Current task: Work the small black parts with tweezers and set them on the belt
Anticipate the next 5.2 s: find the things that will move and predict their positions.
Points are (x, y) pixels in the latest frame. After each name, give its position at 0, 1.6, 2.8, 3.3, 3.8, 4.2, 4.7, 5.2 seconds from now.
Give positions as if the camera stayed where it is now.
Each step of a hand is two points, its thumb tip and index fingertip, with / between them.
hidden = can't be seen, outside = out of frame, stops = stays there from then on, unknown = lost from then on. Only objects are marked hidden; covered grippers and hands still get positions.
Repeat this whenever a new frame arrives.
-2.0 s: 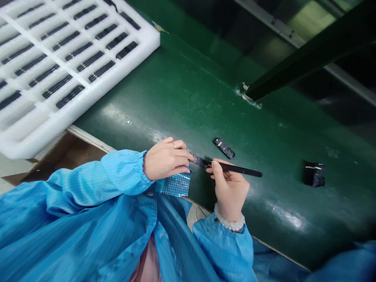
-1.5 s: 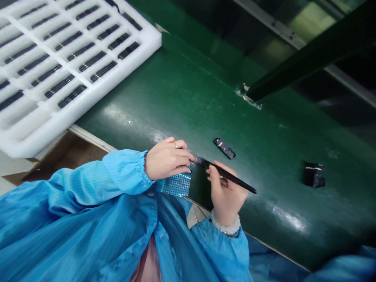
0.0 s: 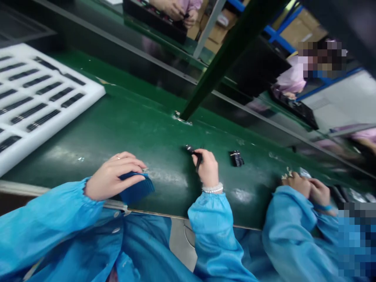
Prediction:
black tweezers: (199, 162) (162, 160) (194, 185) (206, 195) (205, 195) (202, 197) (201, 199) (184, 182)
blue sticker sheet: (137, 189) (145, 160) (173, 176) (185, 183) (184, 183) (180, 187) (177, 189) (148, 189)
stack of small black parts: (192, 152) hidden (237, 159) stops
stack of small black parts: hidden hidden (120, 153) (152, 167) (150, 142) (154, 152) (155, 159) (155, 165)
right hand: (197, 156)/(196, 153) (146, 159)/(160, 147) (180, 180)/(188, 175) (192, 187)/(199, 185) (191, 187)/(198, 185) (188, 189)/(196, 186) (184, 192)/(192, 189) (167, 180)/(173, 174)

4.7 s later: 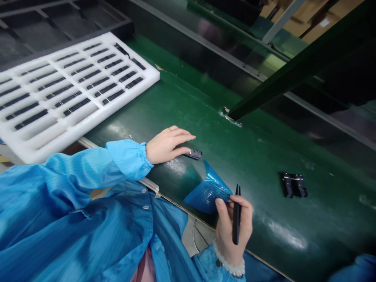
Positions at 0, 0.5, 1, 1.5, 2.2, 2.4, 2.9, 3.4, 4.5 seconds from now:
black tweezers: (236, 215) (220, 188) (210, 181) (212, 190) (219, 191) (216, 189) (215, 187) (214, 188) (226, 172)
blue sticker sheet: (208, 192) (179, 180) (178, 184) (176, 188) (173, 191) (172, 191) (172, 192) (171, 193) (175, 187)
stack of small black parts: (192, 154) (190, 159) (190, 159) (190, 159) (190, 159) (190, 159) (190, 159) (190, 159) (194, 163)
left hand: (191, 152)/(195, 143) (187, 175)/(189, 170) (187, 176)/(191, 170) (187, 177)/(188, 175) (184, 177)/(184, 179) (184, 177)/(184, 180) (183, 177)/(183, 181) (183, 177)/(182, 182) (187, 172)/(182, 176)
right hand: (217, 199)/(226, 199) (201, 179)/(208, 175) (201, 174)/(207, 168) (206, 183)/(208, 177) (201, 185)/(203, 179) (198, 184)/(199, 179) (197, 182)/(196, 178) (196, 183)/(197, 179) (210, 164)/(210, 165)

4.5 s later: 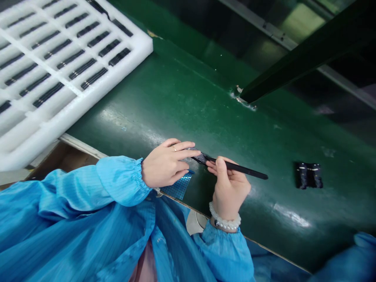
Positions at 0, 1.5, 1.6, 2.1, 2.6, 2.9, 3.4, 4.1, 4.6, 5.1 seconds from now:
black tweezers: (236, 168) (222, 173) (232, 176) (248, 191) (222, 188) (220, 187) (231, 181) (235, 173) (235, 175) (233, 184)
small black part: (198, 156) (200, 157) (213, 154) stops
left hand: (190, 169)/(184, 172) (189, 164)/(187, 165) (189, 165)/(187, 166) (187, 176)/(186, 177) (186, 176)/(184, 177) (185, 176)/(182, 178) (189, 178)/(184, 178) (190, 175)/(183, 176) stops
right hand: (218, 159)/(217, 158) (207, 166)/(215, 159) (215, 163)/(226, 157) (228, 181)/(225, 170) (200, 185)/(202, 176) (199, 184)/(200, 176) (212, 175)/(213, 171) (218, 165)/(218, 162) (216, 167)/(217, 163) (213, 173)/(218, 167)

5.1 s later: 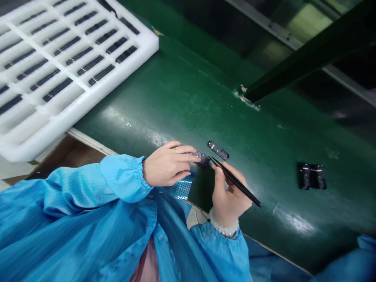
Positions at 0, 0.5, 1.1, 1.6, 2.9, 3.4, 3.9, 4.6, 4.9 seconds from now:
black tweezers: (236, 182) (215, 166) (259, 181) (235, 192) (221, 186) (235, 178) (236, 175) (236, 175) (230, 181)
stack of small black parts: (199, 160) (191, 157) (195, 160) (194, 160) (194, 160) (195, 161) (197, 163) stops
small black part: (199, 157) (195, 157) (218, 150) stops
left hand: (192, 171)/(185, 173) (191, 165)/(188, 165) (192, 174)/(190, 174) (187, 177)/(192, 170) (190, 176)/(185, 173) (191, 177)/(186, 174) (190, 173)/(185, 171) stops
right hand: (216, 171)/(221, 165) (203, 166)/(202, 163) (243, 167)/(250, 155) (210, 184)/(210, 179) (200, 180)/(200, 174) (216, 171)/(217, 168) (218, 166)/(218, 164) (218, 166)/(218, 165) (211, 170)/(214, 166)

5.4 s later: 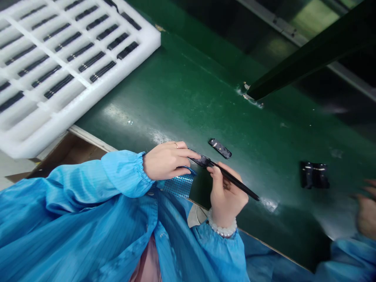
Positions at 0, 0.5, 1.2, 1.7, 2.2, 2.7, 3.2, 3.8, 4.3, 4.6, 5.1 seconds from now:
black tweezers: (233, 179) (242, 180) (241, 172) (259, 192) (223, 186) (222, 181) (221, 182) (243, 177) (239, 171) stops
small black part: (199, 160) (200, 160) (216, 154) (220, 148) stops
right hand: (234, 173)/(232, 169) (229, 170)/(229, 163) (222, 163)/(225, 161) (243, 178)/(240, 162) (201, 179)/(201, 170) (200, 175)/(198, 170) (199, 176)/(198, 170) (223, 168)/(221, 167) (219, 163)/(219, 162) stops

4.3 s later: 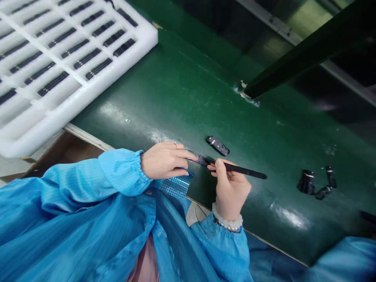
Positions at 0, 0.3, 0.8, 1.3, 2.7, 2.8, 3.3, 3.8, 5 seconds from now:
black tweezers: (236, 168) (236, 168) (236, 170) (230, 175) (219, 175) (222, 178) (237, 165) (231, 184) (227, 181)
blue sticker sheet: (175, 185) (175, 185) (175, 185) (175, 184) (177, 180) (177, 180) (178, 178) stops
stack of small black parts: (198, 160) (198, 160) (198, 160) (197, 159) (191, 159) stops
small black part: (198, 158) (198, 158) (198, 158) (197, 158) (198, 161) (201, 162) (220, 144) stops
left hand: (189, 172)/(183, 169) (189, 172)/(182, 169) (188, 172)/(182, 169) (188, 172)/(183, 169) (188, 168)/(185, 166) stops
right hand: (217, 161)/(216, 160) (216, 161)/(215, 160) (214, 162)/(214, 161) (212, 165)/(212, 163) (203, 172)/(204, 173) (206, 172)/(208, 173) (227, 154)/(234, 153) (216, 175)/(209, 173) (208, 173)/(206, 165)

